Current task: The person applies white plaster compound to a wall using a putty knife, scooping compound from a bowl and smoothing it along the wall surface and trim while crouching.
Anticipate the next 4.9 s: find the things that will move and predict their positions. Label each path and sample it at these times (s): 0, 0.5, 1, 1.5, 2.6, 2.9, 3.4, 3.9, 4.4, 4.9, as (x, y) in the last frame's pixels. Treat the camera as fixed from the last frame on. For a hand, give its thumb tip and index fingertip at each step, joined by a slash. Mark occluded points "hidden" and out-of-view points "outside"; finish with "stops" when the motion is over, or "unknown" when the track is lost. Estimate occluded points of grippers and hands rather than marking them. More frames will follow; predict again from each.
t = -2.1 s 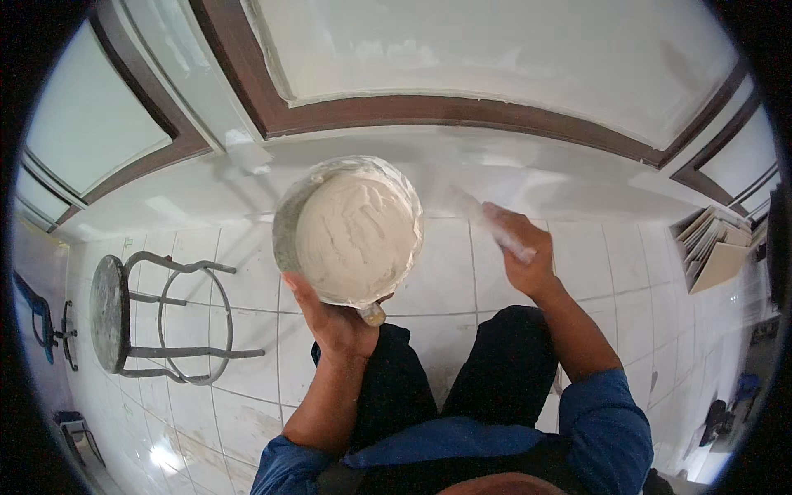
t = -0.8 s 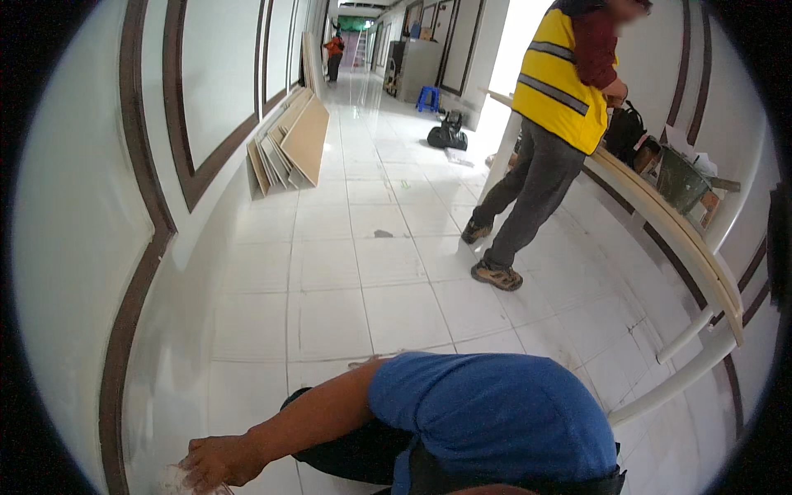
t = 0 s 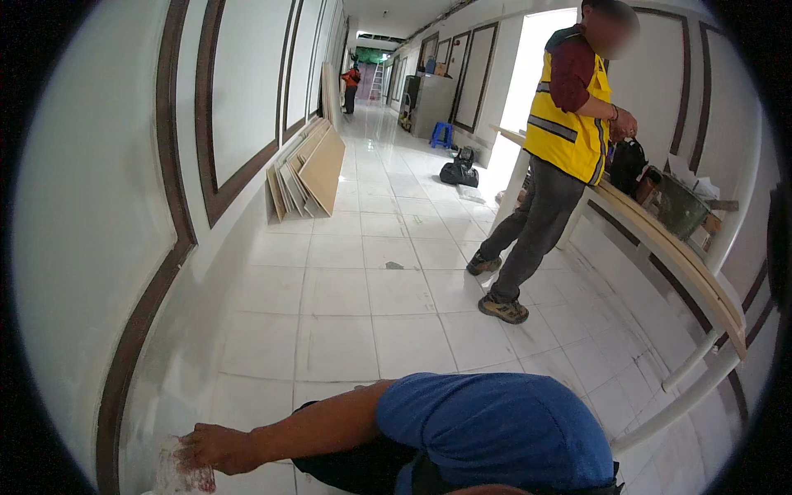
red plaster-coated plastic scraper: (181, 467) (181, 457) (153, 400) (157, 414) (152, 389) (128, 383) outside (191, 457) hidden hidden
left hand: (158, 435)/(154, 408) (150, 432)/(146, 407) (143, 432)/(138, 410) (136, 429)/(130, 408) unknown
right hand: (212, 466)/(184, 470) (205, 461)/(182, 457) (168, 415)/(164, 408) (170, 426)/(165, 417) (167, 386)/(159, 377) (143, 384)/(133, 369) (235, 485)/(208, 487) (198, 456)/(182, 452) unknown

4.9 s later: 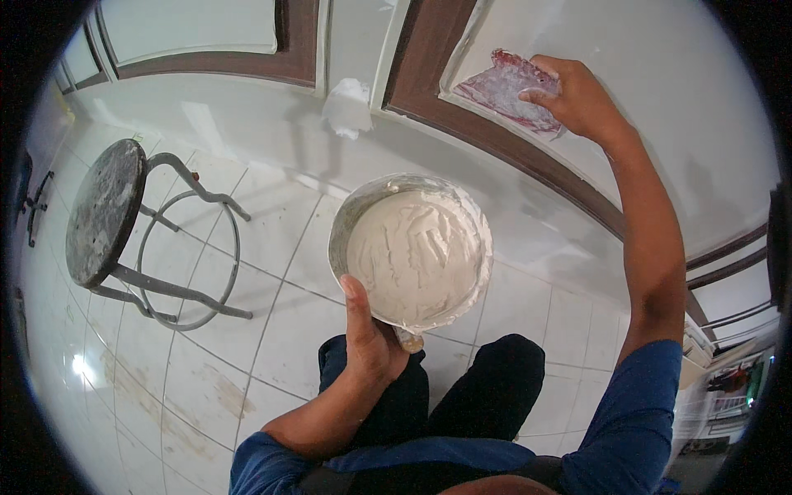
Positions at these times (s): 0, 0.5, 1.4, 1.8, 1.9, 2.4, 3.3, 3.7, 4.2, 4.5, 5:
red plaster-coated plastic scraper: (510, 93) (504, 91) (539, 40) (670, 25) (669, 33) (508, 87) (498, 89) (492, 90) (542, 38) (622, 13) (567, 49)
right hand: (526, 94)/(532, 70) (521, 96)/(526, 73) (559, 33)/(566, 14) unknown

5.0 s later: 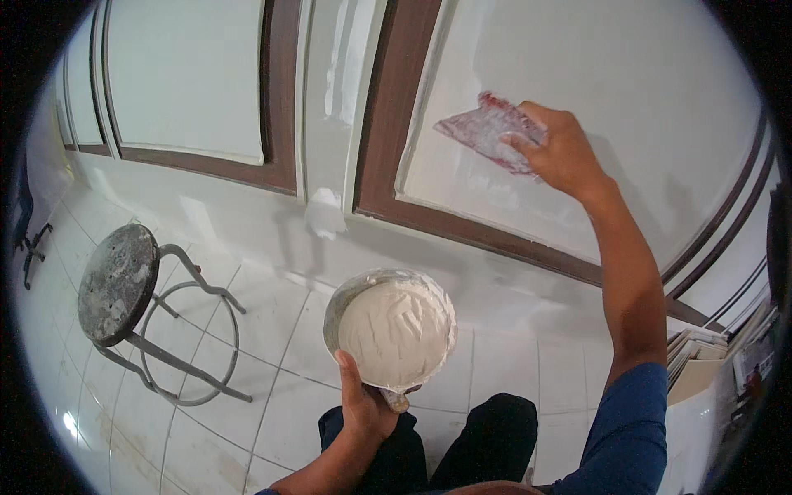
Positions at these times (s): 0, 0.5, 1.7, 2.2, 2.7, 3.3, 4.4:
red plaster-coated plastic scraper: (493, 132) (497, 148) (456, 163) (495, 216) (494, 316) (428, 325) (465, 163)
left hand: (330, 352)/(376, 331) (326, 353)/(371, 327) (325, 355)/(372, 329) (320, 350)/(364, 326) (337, 343)/(375, 327) (355, 350)/(387, 339) (347, 349)/(385, 333)
right hand: (509, 132)/(519, 115) (515, 150)/(528, 137) (465, 174)/(470, 163) (509, 239)/(508, 220) (483, 324)/(482, 305) (455, 348)/(443, 322) (466, 188)/(473, 175)

